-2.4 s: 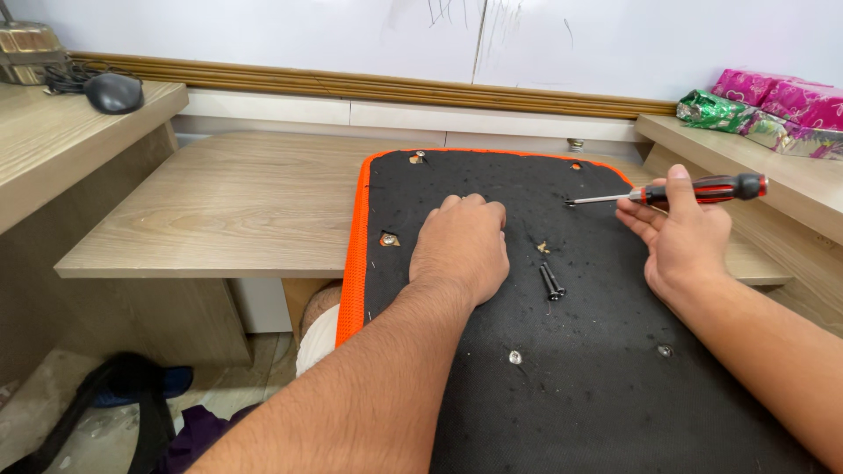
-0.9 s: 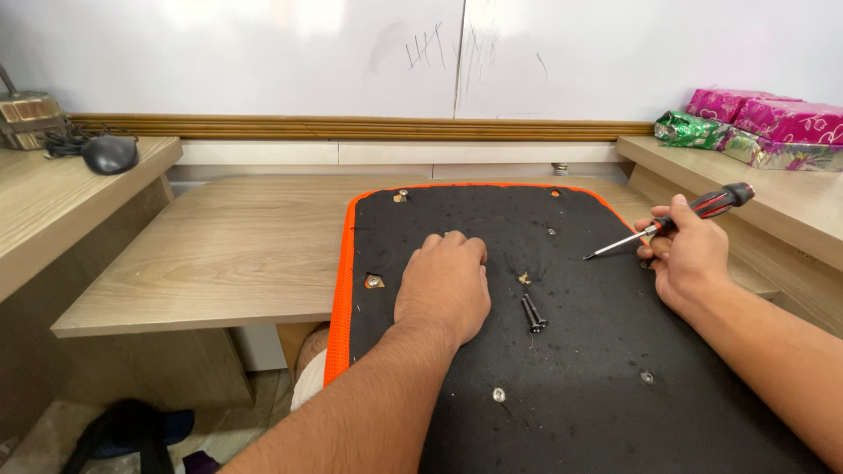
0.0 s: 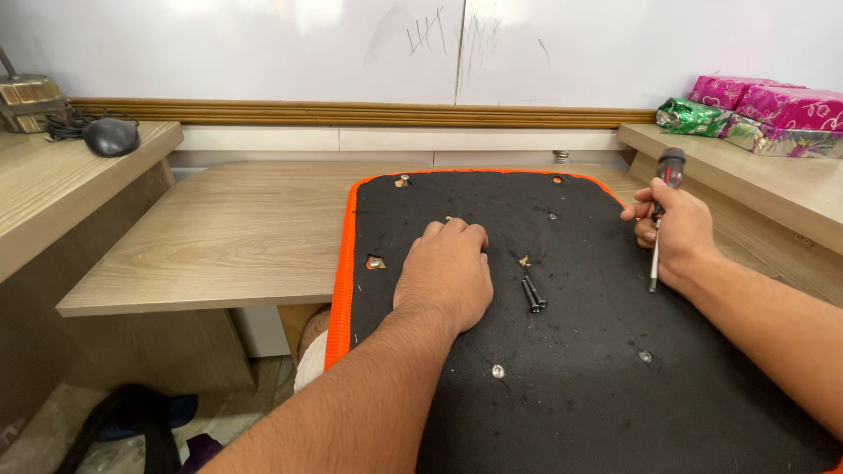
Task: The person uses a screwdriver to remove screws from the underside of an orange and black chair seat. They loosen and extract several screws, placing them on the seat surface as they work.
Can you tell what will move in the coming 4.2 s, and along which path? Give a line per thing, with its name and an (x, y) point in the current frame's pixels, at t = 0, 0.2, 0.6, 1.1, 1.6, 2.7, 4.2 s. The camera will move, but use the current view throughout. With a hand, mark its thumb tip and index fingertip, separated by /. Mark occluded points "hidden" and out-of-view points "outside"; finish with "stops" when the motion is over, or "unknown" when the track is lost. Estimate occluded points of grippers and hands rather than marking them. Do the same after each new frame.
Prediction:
red and black screwdriver: (661, 211) (677, 211) (733, 202) (735, 198) (758, 191) (687, 151) (715, 160)
left hand: (483, 256)/(479, 246) (484, 257)/(479, 245) (483, 257)/(478, 247) (469, 271)/(478, 245) (472, 268)/(481, 244) stops
right hand: (660, 181)/(643, 195) (686, 182)/(667, 197) (749, 169)/(724, 192) (737, 177)/(731, 188) (789, 166)/(767, 177) (665, 177)/(658, 182) (671, 197)/(660, 192)

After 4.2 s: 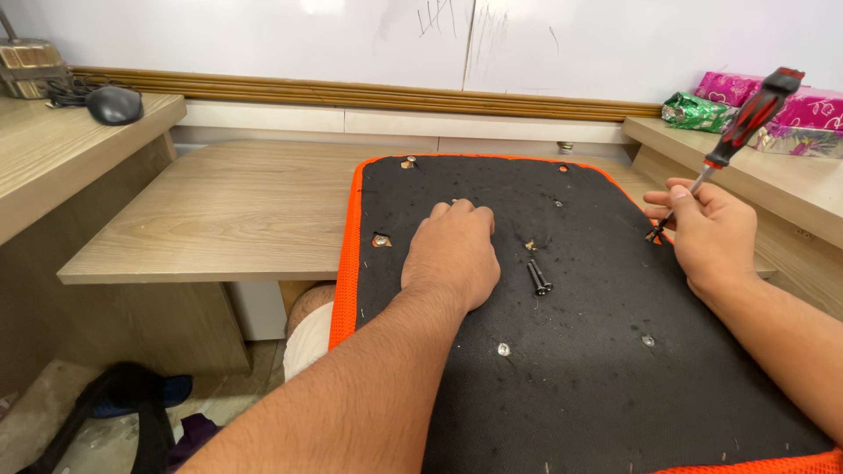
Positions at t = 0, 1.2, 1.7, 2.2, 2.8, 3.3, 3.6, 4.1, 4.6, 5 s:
red and black screwdriver: (724, 151) (722, 155) (703, 146) (704, 147) (705, 148) (715, 150) (715, 149) (673, 144) (684, 146) (696, 149)
right hand: (678, 188)/(667, 183) (671, 189)/(660, 190) (677, 185)/(661, 186) (674, 189)/(672, 197) (673, 185)/(661, 191) (672, 185)/(664, 200) (671, 188)/(662, 197) (664, 188)/(651, 187) (664, 192)/(666, 192) (662, 195)/(663, 197)

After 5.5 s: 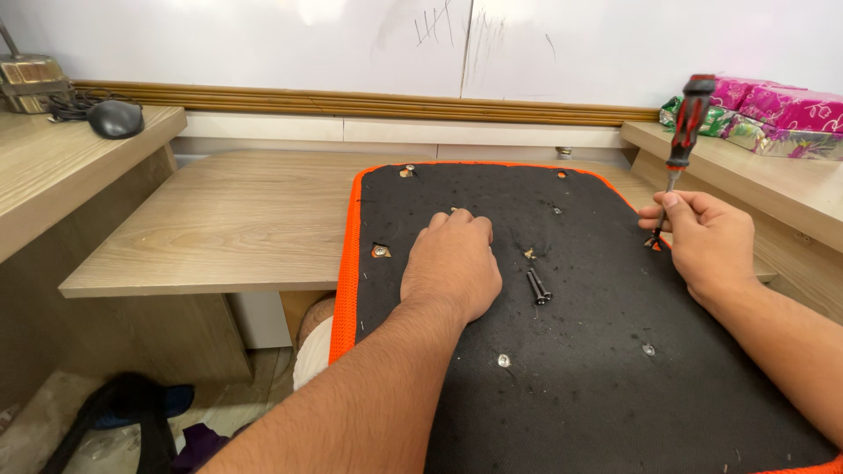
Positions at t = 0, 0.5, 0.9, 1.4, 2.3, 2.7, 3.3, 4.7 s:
red and black screwdriver: (680, 155) (682, 156) (678, 155) (697, 157) (709, 159) (709, 162) (726, 171) (539, 219)
right hand: (668, 195)/(655, 199) (664, 197)/(655, 198) (659, 199)/(651, 200) (661, 199)/(662, 207) (676, 195)/(663, 197) (671, 197)/(669, 205) (688, 195)/(674, 195) (563, 236)/(565, 225)

